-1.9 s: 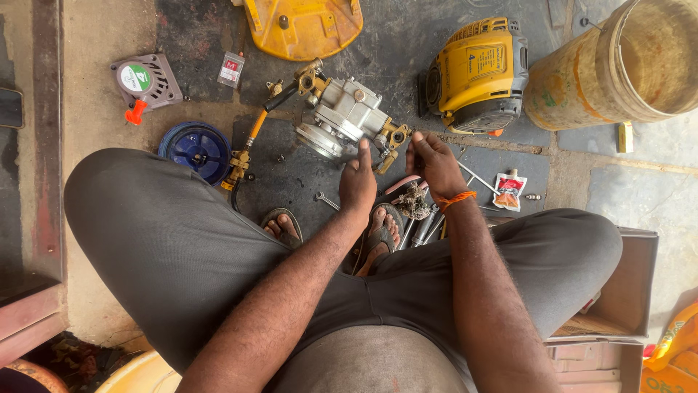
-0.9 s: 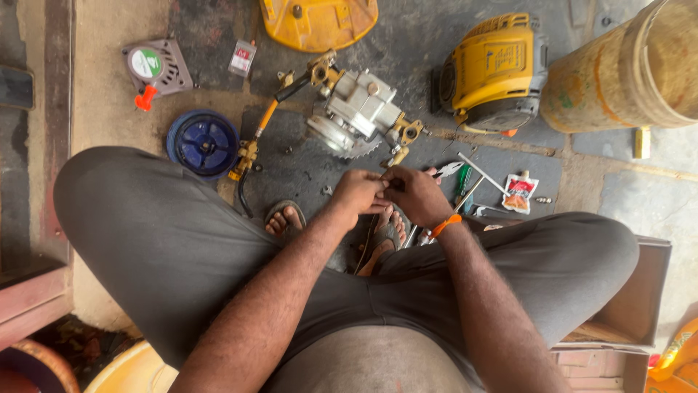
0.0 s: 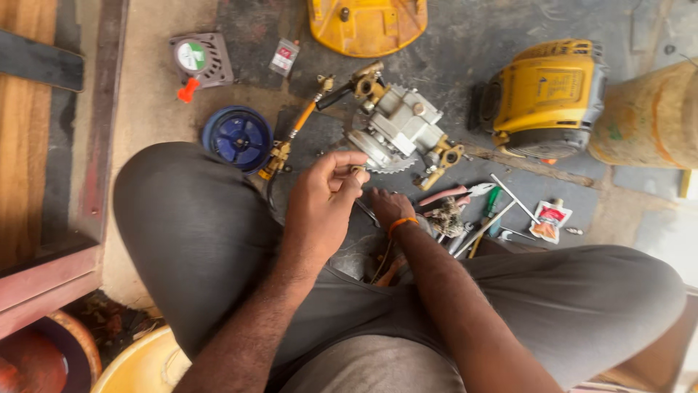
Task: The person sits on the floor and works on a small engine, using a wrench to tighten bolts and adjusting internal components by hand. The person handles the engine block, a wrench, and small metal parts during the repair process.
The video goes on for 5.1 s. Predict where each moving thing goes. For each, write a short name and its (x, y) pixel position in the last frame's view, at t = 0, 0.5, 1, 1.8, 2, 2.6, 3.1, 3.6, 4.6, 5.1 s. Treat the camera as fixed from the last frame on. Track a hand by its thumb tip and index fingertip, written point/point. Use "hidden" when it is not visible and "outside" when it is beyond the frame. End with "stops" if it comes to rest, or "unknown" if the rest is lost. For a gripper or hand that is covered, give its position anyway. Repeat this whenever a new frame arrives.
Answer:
small metal valve piece: (359, 170) (396, 199) (414, 196) (401, 180) (408, 181) (423, 172) (433, 169) (432, 166) (424, 163) (421, 180)
left hand: (365, 178)/(369, 160) (398, 202)/(400, 189) (415, 197)/(411, 182) (397, 180)/(397, 177) (405, 183)/(406, 178) (420, 176)/(420, 168) (432, 174)/(430, 169) (432, 166)/(428, 161) (423, 163)/(416, 157) (416, 173)/(416, 176)
right hand: (375, 200)/(371, 189) (401, 204)/(411, 206) (416, 219)/(417, 199) (411, 191)/(434, 172) (426, 176)/(436, 167) (429, 178)/(437, 176) (438, 172)/(445, 164) (435, 172)/(442, 163) (433, 172)/(441, 162) (429, 190)/(431, 181)

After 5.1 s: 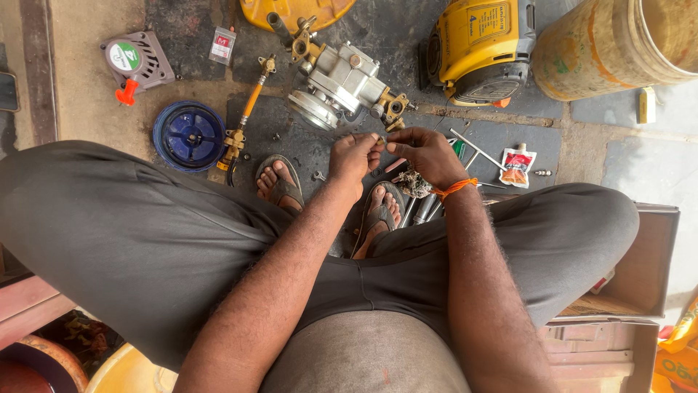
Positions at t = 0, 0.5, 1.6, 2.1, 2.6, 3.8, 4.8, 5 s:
small metal valve piece: (382, 141) (389, 135) (390, 123) (392, 122) (393, 117) hidden hidden hidden
left hand: (376, 135)/(377, 139) (381, 136)/(381, 140) (387, 123)/(384, 123) (394, 123)/(378, 119) (391, 121)/(392, 122) (397, 119)/(395, 123) (402, 104)/(401, 124) (404, 104)/(405, 122)
right hand: (390, 148)/(391, 141) (396, 134)/(391, 135) (397, 132)/(408, 123) (400, 130)/(407, 116) (397, 128)/(410, 115) (404, 123)/(413, 108) (411, 124)/(419, 87) (405, 117)/(412, 68)

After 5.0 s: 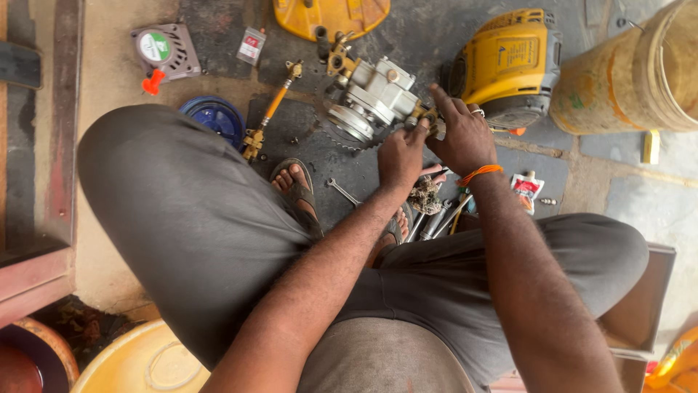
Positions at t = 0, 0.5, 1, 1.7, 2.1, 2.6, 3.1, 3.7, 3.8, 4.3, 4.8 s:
long thin steel bolt: hidden hidden hidden (433, 145) (431, 144) (432, 138) (424, 138) (427, 135) (429, 134) (435, 131) (436, 128)
left hand: (425, 123)/(422, 139) (423, 126)/(426, 144) (420, 122)/(422, 147) (420, 127)/(427, 136) (417, 132)/(423, 133) (419, 132)/(421, 131) (411, 126)/(415, 128) (411, 119)/(414, 117) (410, 122)/(413, 120) (415, 119)/(416, 115) (419, 114)/(419, 113)
right hand: (425, 136)/(437, 90) (424, 136)/(424, 108) (460, 135)/(456, 129) (452, 149)/(446, 150) (449, 150)/(439, 148) (446, 141)/(439, 139) (431, 132)/(431, 135) (445, 136)/(438, 138) (442, 137)/(437, 138) (447, 131)/(439, 135) (447, 132)/(444, 129)

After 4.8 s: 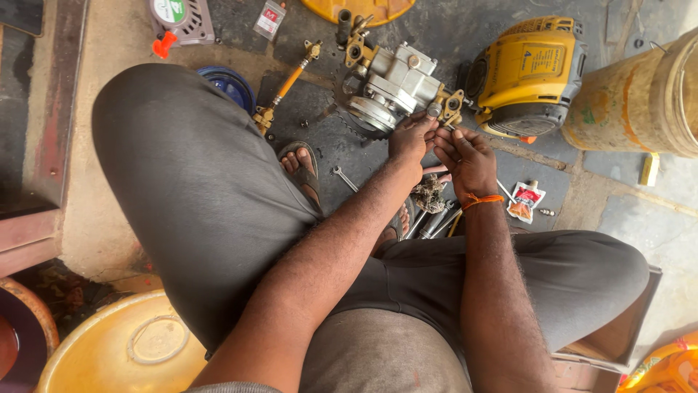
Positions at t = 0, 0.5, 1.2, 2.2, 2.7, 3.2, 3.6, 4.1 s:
silver pump block with brass fittings: (399, 85) (406, 83) (402, 83) (378, 86) (373, 88) stops
left hand: (435, 111)/(434, 110) (437, 112)/(437, 115) (441, 108)/(439, 110) (421, 140)/(444, 96) (418, 136)/(435, 103) (416, 141)/(433, 108) (417, 140)/(433, 103) (443, 114)/(423, 112)
right hand: (460, 133)/(456, 129) (464, 129)/(465, 128) (463, 127)/(465, 122) (439, 132)/(449, 131) (449, 129)/(428, 130) (438, 132)/(430, 123) (440, 127)/(430, 121) (440, 125)/(433, 115)

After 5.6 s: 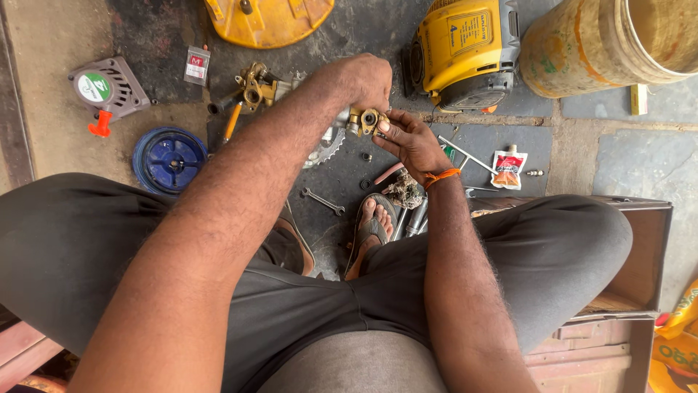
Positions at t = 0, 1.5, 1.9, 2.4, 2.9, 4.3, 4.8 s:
left hand: (382, 113)/(376, 107) (379, 108)/(378, 103) (372, 135)/(379, 90) (366, 130)/(371, 95) (375, 129)/(382, 93) (376, 129)/(370, 92) (371, 129)/(373, 92)
right hand: (386, 122)/(382, 114) (387, 119)/(386, 99) (388, 110)/(374, 101) (388, 107)/(377, 109) (392, 110)/(387, 106) (389, 101)/(383, 103) (390, 98)/(384, 103)

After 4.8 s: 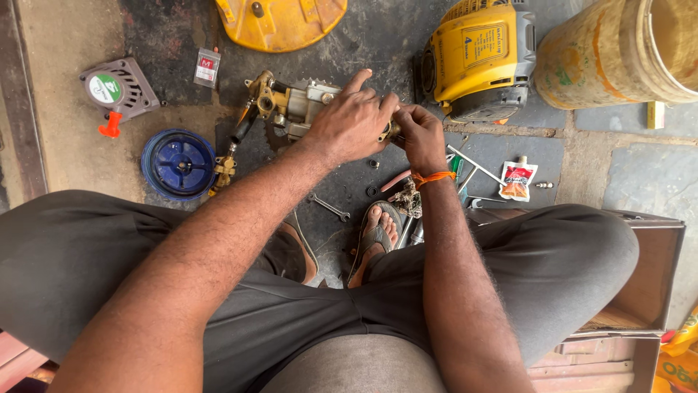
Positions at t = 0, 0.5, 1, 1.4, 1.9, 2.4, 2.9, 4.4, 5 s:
left hand: (378, 139)/(383, 102) (378, 139)/(382, 104) (383, 141)/(395, 103) (384, 138)/(394, 104) (385, 138)/(394, 108) (384, 145)/(392, 112) (385, 145)/(400, 111) (379, 146)/(386, 111) (376, 139)/(391, 101)
right hand: (399, 108)/(393, 113) (400, 113)/(393, 111) (405, 115)/(395, 113) (407, 129)/(401, 106) (400, 135)/(397, 110) (401, 133)/(395, 118) (400, 134)/(394, 120) (405, 126)/(397, 130) (396, 143)/(394, 137)

